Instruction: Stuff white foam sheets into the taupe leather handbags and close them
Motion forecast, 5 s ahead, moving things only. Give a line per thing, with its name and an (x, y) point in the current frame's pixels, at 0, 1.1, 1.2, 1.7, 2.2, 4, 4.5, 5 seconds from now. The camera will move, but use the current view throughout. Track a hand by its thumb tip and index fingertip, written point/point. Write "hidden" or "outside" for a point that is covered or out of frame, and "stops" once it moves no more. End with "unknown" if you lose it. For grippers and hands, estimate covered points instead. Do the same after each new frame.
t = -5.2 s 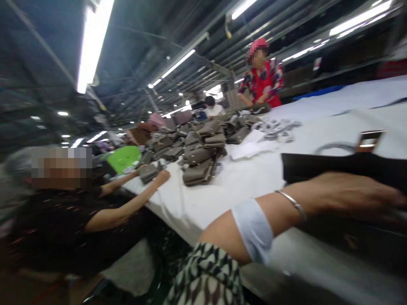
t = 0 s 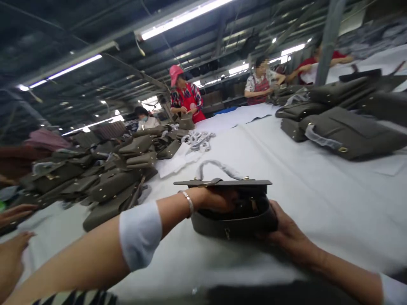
taupe leather handbag: (141, 160) (141, 160) (141, 160) (141, 160) (141, 160) (141, 160) (137, 162) (160, 146)
left hand: (237, 207)/(239, 207) (261, 206)/(258, 202) (263, 205)/(259, 201) (252, 196)/(246, 199) (238, 191)/(236, 196) unknown
right hand: (260, 232)/(259, 201) (264, 229)/(266, 197) (271, 223)/(270, 195) (263, 196)/(254, 199) (268, 210)/(271, 210) (168, 167)/(166, 161) (142, 156)/(145, 158) (172, 144)/(172, 145)

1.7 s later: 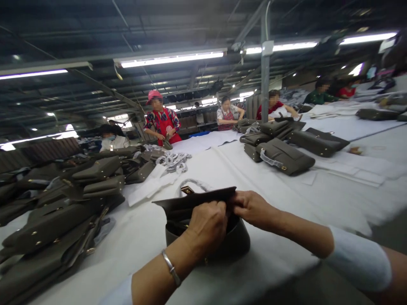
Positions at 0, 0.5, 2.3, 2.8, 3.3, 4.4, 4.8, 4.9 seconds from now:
taupe leather handbag: (104, 186) (104, 186) (104, 186) (102, 188) (135, 170) (191, 214) (190, 221) (190, 222)
left hand: (227, 211)/(223, 215) (216, 208)/(214, 214) unknown
right hand: (235, 210)/(229, 213) (240, 221)/(242, 221) (142, 192)/(140, 185) (109, 180)/(112, 183) (150, 166)/(149, 168) (208, 245)/(205, 228) (211, 241)/(208, 244) (207, 218)/(202, 217)

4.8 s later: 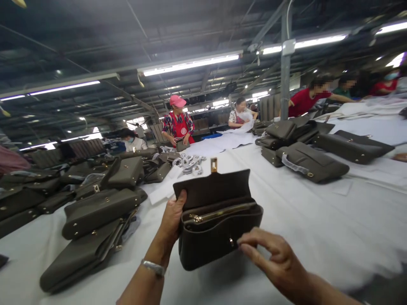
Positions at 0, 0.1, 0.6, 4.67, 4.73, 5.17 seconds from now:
folded white foam sheet: hidden hidden hidden (193, 166) (199, 163) (234, 193)
left hand: (188, 189)/(195, 194) (192, 188)/(201, 195) (188, 207)/(183, 206) unknown
right hand: (242, 247)/(238, 250) (237, 224)/(231, 222) (209, 220)/(192, 222) (197, 171)/(198, 164) (202, 169)/(203, 162) (239, 194)/(240, 184)

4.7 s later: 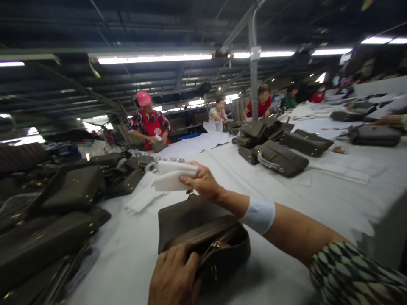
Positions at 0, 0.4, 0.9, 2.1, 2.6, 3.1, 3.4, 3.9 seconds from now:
taupe leather handbag: (203, 241) (201, 247) (201, 248) (197, 253) (208, 263) (208, 265) (198, 268) (207, 253)
folded white foam sheet: (173, 175) (218, 210) (230, 210) outside outside (242, 271) (229, 252) (218, 229)
left hand: (192, 270)/(197, 266) (191, 275)/(198, 268) (199, 282)/(198, 288) (208, 285)/(217, 271) unknown
right hand: (177, 183)/(179, 173) (224, 212)/(223, 196) (236, 208)/(234, 198) outside/(230, 288) outside/(242, 292) unknown

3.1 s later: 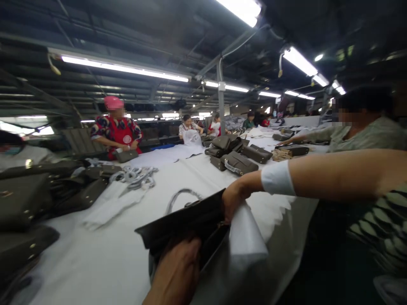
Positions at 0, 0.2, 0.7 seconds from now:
taupe leather handbag: (188, 237) (180, 240) (187, 228)
folded white foam sheet: (213, 225) (204, 212) (196, 209)
left hand: (190, 253)/(199, 256) (192, 249)/(199, 242) (191, 243)/(191, 245)

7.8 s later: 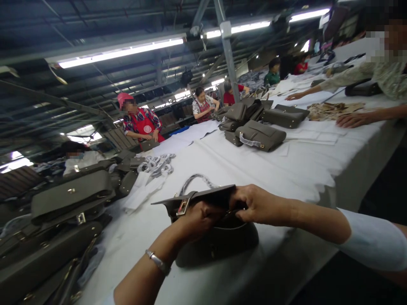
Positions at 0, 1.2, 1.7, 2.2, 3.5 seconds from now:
taupe leather handbag: (213, 229) (212, 226) (213, 225) (210, 221) (210, 223)
left hand: (219, 218)/(225, 232) (225, 212)/(226, 209) (227, 219)/(226, 210) (223, 203)/(217, 199) (226, 219)/(220, 217)
right hand: (243, 215)/(233, 214) (239, 212)/(231, 208) (240, 212)/(234, 210) (239, 213)/(237, 210) (230, 209)/(231, 210)

